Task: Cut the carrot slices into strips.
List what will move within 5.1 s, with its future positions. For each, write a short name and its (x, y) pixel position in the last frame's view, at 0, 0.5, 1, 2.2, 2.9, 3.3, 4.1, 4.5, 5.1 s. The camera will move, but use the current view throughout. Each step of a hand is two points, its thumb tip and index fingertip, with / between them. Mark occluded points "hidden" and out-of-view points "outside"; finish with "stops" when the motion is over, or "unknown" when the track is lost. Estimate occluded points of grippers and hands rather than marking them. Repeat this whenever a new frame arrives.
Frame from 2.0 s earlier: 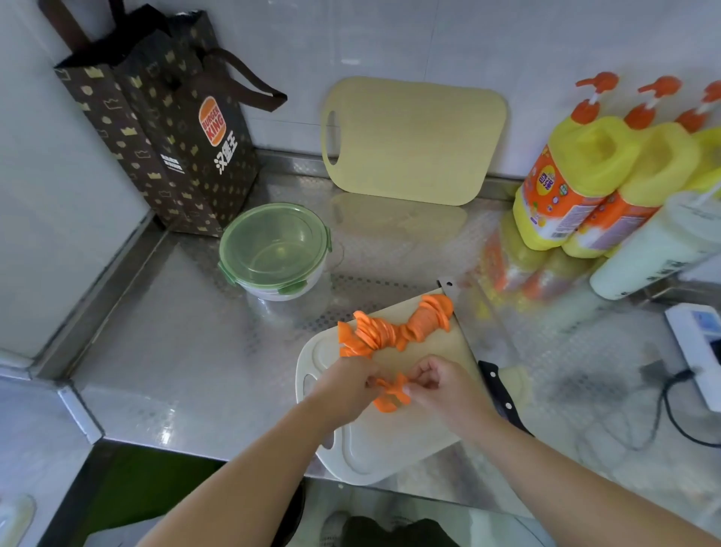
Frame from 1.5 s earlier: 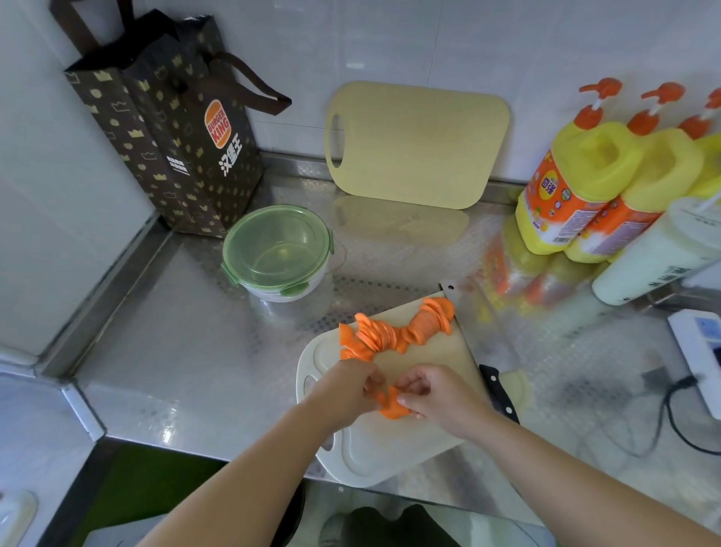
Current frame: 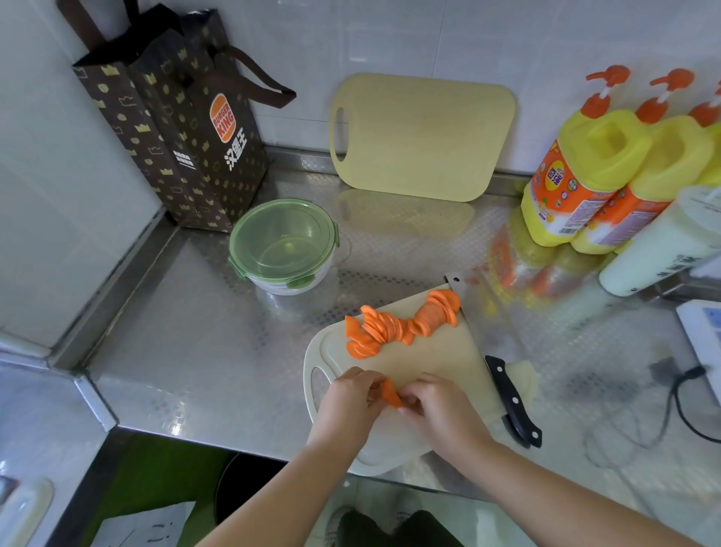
steel cleaver with black handle: (481, 344) (490, 341) (479, 326) (406, 398) (406, 385) (412, 383) (427, 394) stops
small batch of carrot pieces: (390, 392) (391, 392) (392, 393) (373, 387) (388, 383) (389, 382) (403, 391) stops
left hand: (383, 393)/(390, 380) (389, 387)/(384, 361) (382, 388)/(375, 373) (364, 390)/(362, 384) (385, 380)/(386, 380) (385, 380)/(382, 383) (395, 389)/(398, 396) (394, 383)/(393, 392) (394, 391)/(399, 399)
right hand: (397, 401)/(392, 394) (493, 379)/(494, 351) (487, 347)/(509, 372) (425, 406)/(423, 406) (425, 402)/(424, 406) (435, 394)/(431, 398) (445, 409)/(433, 402) (449, 409)/(440, 406) (453, 415)/(442, 412)

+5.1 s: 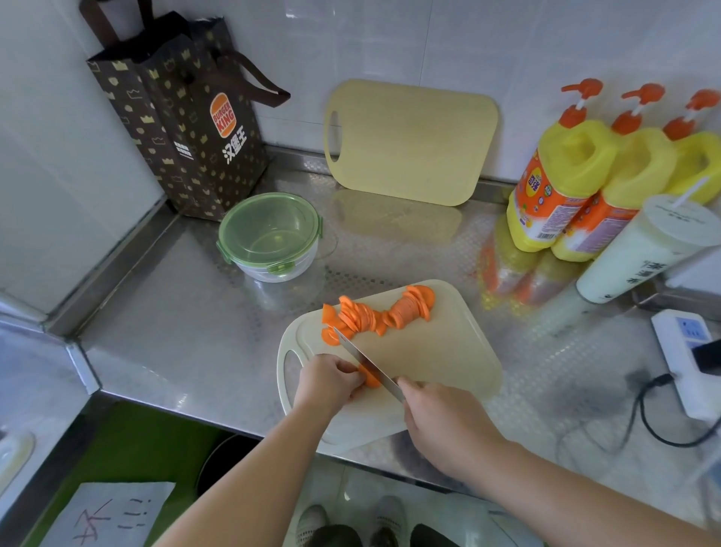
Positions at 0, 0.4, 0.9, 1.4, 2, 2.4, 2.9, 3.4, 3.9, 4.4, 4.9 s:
steel cleaver with black handle: (381, 377) (375, 374) (383, 377) (384, 382) (379, 383) (381, 385) (406, 364) (429, 343) (445, 343) (482, 355) (473, 356)
small batch of carrot pieces: (367, 377) (367, 376) (368, 376) (372, 371) (371, 371) (373, 372) (377, 365) (386, 358) (402, 362) (438, 353) (431, 348)
left hand: (361, 376)/(365, 383) (358, 377)/(367, 384) (360, 374)/(363, 380) (359, 376)/(365, 379) (359, 377)/(359, 383) (358, 378)/(360, 382) (364, 371)/(368, 377) (376, 361)/(391, 328) (400, 369)/(402, 343) (410, 336)/(416, 330) (416, 346)/(447, 341)
right hand: (409, 398)/(400, 395) (418, 406)/(397, 388) (410, 399)/(404, 402) (413, 409)/(398, 381) (414, 409)/(395, 376) (414, 417)/(400, 404) (424, 377)/(424, 379) (457, 356)/(447, 352) (524, 384)/(473, 354) (537, 390)/(505, 361) (537, 392)/(495, 364)

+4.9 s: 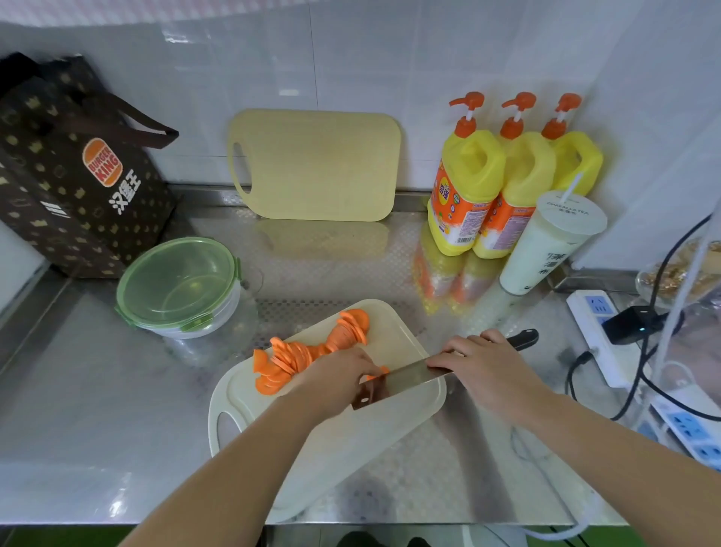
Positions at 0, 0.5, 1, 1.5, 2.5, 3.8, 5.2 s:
steel cleaver with black handle: (415, 374) (428, 347) (422, 353) (418, 354) (421, 355) (416, 358) (409, 361)
small batch of carrot pieces: (373, 376) (379, 379) (392, 359) stops
left hand: (357, 377)/(388, 365) (373, 379)/(368, 352) (395, 363)/(385, 346) (392, 358)/(387, 350) (401, 358)/(392, 347) (395, 359)/(394, 355) (393, 361)/(394, 355)
right hand: (479, 397)/(436, 379) (465, 366)/(451, 366) (442, 374)/(444, 392) (437, 372)/(428, 374) (439, 380)/(427, 364) (432, 392)/(427, 384) (423, 394)/(420, 384)

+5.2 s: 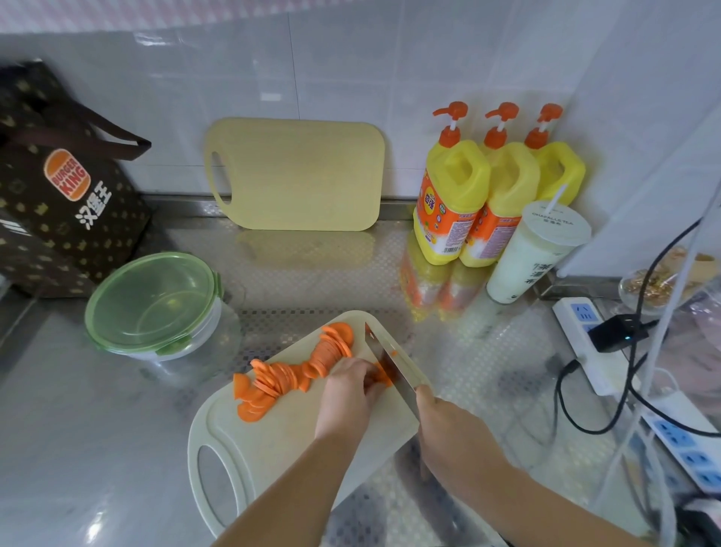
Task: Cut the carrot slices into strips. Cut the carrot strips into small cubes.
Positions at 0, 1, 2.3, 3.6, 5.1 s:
steel cleaver with black handle: (400, 378) (396, 379) (410, 364) (411, 377) (343, 359)
small batch of carrot pieces: (381, 374) (378, 376) (363, 436) stops
left hand: (383, 377)/(383, 371) (374, 378)/(379, 375) (320, 330)/(334, 325) (351, 355)/(361, 347) (271, 416)/(242, 377)
right hand: (415, 413)/(411, 402) (422, 412)/(411, 395) (438, 387)/(423, 371) (464, 404)/(422, 367) (371, 394)/(378, 402)

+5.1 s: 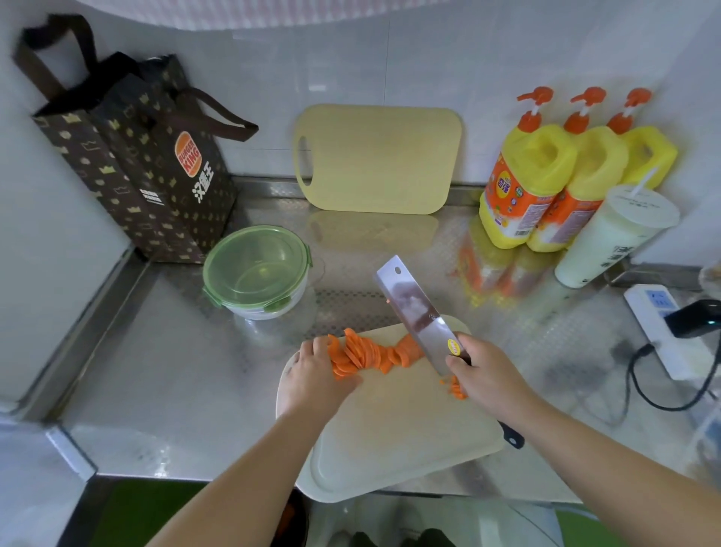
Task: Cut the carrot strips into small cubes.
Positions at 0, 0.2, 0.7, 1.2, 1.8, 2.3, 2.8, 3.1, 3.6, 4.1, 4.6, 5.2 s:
steel cleaver with black handle: (428, 325) (432, 325) (424, 324) (419, 326) (416, 328) (416, 330) (415, 329) (417, 327) (419, 329) (417, 330) (418, 334) (416, 340)
small stack of carrot slices: hidden hidden (340, 366) (345, 387) (357, 412) (352, 416) (346, 419) (346, 420) (346, 420) (347, 424) (352, 428) (352, 428)
left hand: (358, 372)/(331, 337) (361, 364)/(336, 337) (350, 371)/(332, 341) (353, 390)/(333, 363) (347, 408)/(358, 389) (323, 432)/(342, 407) (343, 412)/(353, 391) (362, 379)/(349, 358) (353, 391)/(348, 380) (340, 422)/(357, 404) (359, 383)/(346, 371) (347, 392)/(345, 377)
right hand: (455, 356)/(462, 364) (458, 358)/(466, 366) (451, 357)/(460, 364) (447, 358)/(457, 367) (444, 357)/(456, 366) (444, 359)/(454, 367) (444, 358)/(452, 366) (446, 358)/(455, 367) (448, 359)/(456, 368) (446, 361)/(454, 369) (448, 364)/(458, 372) (440, 364)/(453, 376)

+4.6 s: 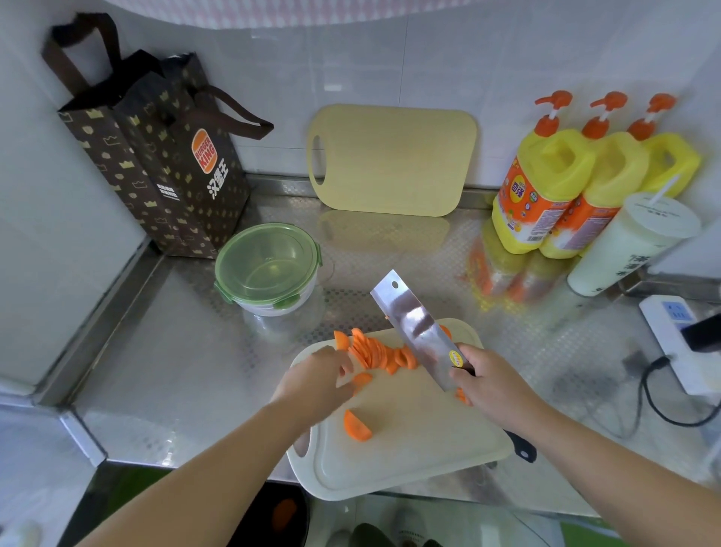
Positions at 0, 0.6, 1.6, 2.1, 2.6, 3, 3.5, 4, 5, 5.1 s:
steel cleaver with black handle: (426, 336) (424, 342) (397, 411) (397, 411) (407, 417) (447, 423) (460, 430) stops
small stack of carrot slices: (357, 426) (357, 426) (360, 425) (367, 407) (386, 406) (421, 409) (438, 412) stops
left hand: (365, 383)/(353, 370) (352, 391)/(351, 376) (369, 430)/(347, 392) (362, 407)/(357, 391) (377, 405)/(386, 399) (411, 403)/(417, 397) (425, 403)/(435, 401) (429, 404)/(432, 408) stops
right hand: (455, 367)/(465, 376) (448, 367)/(459, 380) (435, 430)/(445, 442) (420, 438)/(409, 435) (431, 448)/(415, 434) (474, 457)/(458, 444) (470, 460)/(463, 445) (471, 454)/(457, 432) (471, 461)/(463, 427) (475, 462)/(465, 427)

